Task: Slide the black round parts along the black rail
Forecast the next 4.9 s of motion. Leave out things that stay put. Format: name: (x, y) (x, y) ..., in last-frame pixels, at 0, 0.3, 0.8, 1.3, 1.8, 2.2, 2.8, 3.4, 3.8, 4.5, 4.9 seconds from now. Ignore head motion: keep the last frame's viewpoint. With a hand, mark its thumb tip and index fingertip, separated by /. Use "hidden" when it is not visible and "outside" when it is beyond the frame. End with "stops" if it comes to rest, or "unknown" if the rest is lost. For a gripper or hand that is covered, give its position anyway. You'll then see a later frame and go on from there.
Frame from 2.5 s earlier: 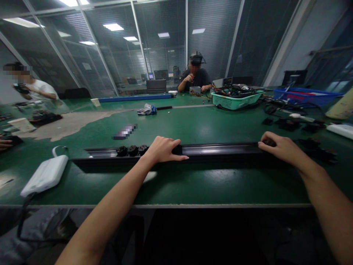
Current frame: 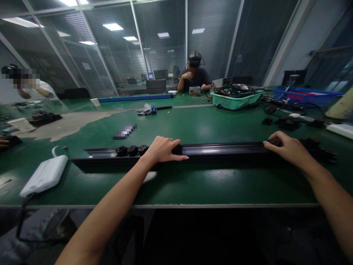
right hand: (263, 144)/(269, 142) (263, 144)/(269, 142) (263, 144)/(269, 143) (264, 144)/(271, 142) (266, 144)/(272, 143) (266, 144)/(272, 143) (266, 143)/(271, 142) (266, 143)/(272, 143) (267, 144)/(273, 143) (269, 143)/(275, 143) (269, 144)/(276, 143)

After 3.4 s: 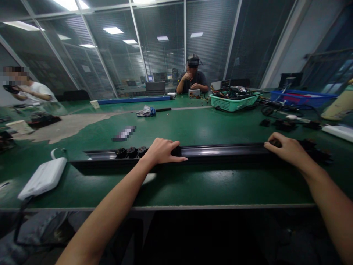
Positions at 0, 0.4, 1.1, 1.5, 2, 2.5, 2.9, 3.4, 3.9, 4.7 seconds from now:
black round part: (275, 143) (278, 142) (279, 142) (279, 143) (280, 142) (280, 143) (281, 143) (283, 143) (285, 142) (288, 142)
right hand: (264, 145)/(270, 144) (265, 145)/(271, 145) (267, 145)/(273, 144) (267, 145)/(274, 144) (267, 145)/(273, 144) (269, 144)/(275, 144) (268, 145)/(275, 144) (270, 145)/(276, 144) (272, 145)/(277, 144) (275, 144)/(280, 143)

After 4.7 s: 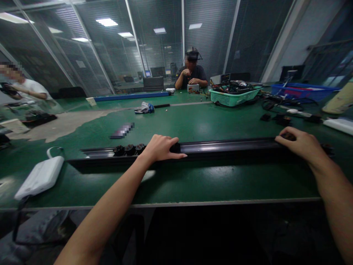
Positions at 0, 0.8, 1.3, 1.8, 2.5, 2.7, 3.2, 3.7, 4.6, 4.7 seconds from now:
black round part: (288, 136) (290, 137) (293, 136) (295, 137) (299, 136) (302, 136) (310, 137) (318, 137) hidden hidden
right hand: (275, 139)/(280, 138) (276, 139)/(282, 137) (277, 138)/(285, 137) (278, 138)/(291, 137) (282, 137)/(294, 137) (286, 137)/(297, 137) (295, 136)/(303, 138) (301, 136)/(312, 140) unknown

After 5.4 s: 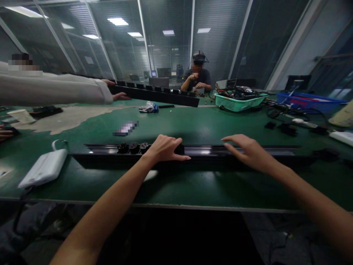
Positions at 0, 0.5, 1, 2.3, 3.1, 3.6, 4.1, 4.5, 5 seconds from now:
black round part: (179, 149) (181, 149) (181, 149) (183, 147) (184, 147) (186, 147) stops
right hand: (228, 147)/(223, 142) (178, 153)/(178, 147) (178, 153)/(177, 148) (178, 152)/(182, 147) (180, 151)/(184, 148) (183, 151)/(186, 148) (182, 149)/(185, 147) stops

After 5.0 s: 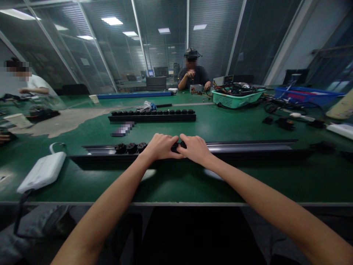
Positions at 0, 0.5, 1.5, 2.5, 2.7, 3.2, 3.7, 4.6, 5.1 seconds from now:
black round part: (183, 146) (184, 146) (186, 145) (188, 145) (188, 145) (189, 145) (190, 145) (193, 145) (194, 145)
right hand: (179, 145)/(181, 144) (180, 146)/(182, 143) (182, 146)/(184, 143) (183, 147)/(186, 143) (184, 147)/(186, 144) (184, 147)/(187, 144) (186, 146)/(188, 144) (187, 147)/(190, 144) (187, 148)/(193, 145)

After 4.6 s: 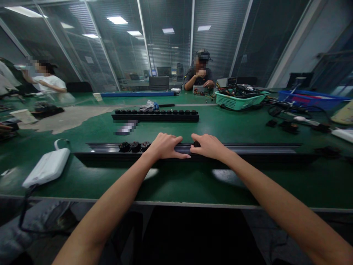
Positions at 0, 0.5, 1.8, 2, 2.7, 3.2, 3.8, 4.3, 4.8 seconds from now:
black round part: (197, 145) (198, 146) (202, 145) (203, 145) (205, 145) (205, 145) (207, 144) stops
right hand: (192, 147)/(194, 144) (191, 148)/(197, 145) (195, 147)/(200, 145) (197, 146)/(200, 145) (198, 147)/(202, 145) (199, 147)/(202, 144) (201, 147)/(204, 145) stops

